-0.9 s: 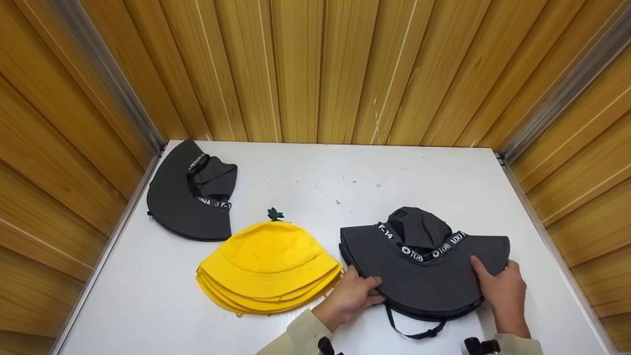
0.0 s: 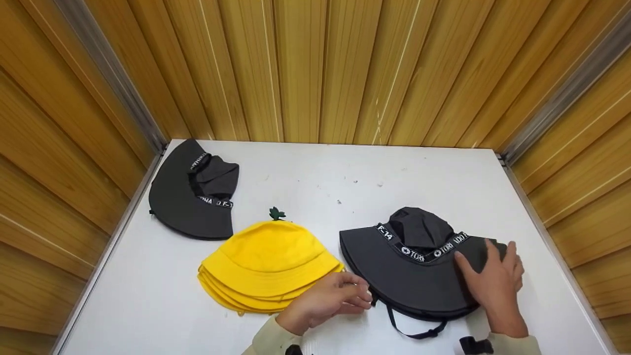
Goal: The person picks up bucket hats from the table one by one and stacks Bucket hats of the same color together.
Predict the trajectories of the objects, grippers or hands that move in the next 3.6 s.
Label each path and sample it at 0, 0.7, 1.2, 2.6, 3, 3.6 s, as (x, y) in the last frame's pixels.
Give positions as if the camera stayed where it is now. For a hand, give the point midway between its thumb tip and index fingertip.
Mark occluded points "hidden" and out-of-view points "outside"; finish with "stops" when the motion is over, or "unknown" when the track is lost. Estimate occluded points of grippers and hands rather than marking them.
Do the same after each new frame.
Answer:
dark gray bucket hat with lettered band: (196, 194) (196, 194) (196, 194) (188, 197) (195, 194) (215, 179)
left hand: (372, 290) (295, 223) (219, 185) (147, 214) (169, 206) (190, 192)
right hand: (477, 250) (409, 277) stops

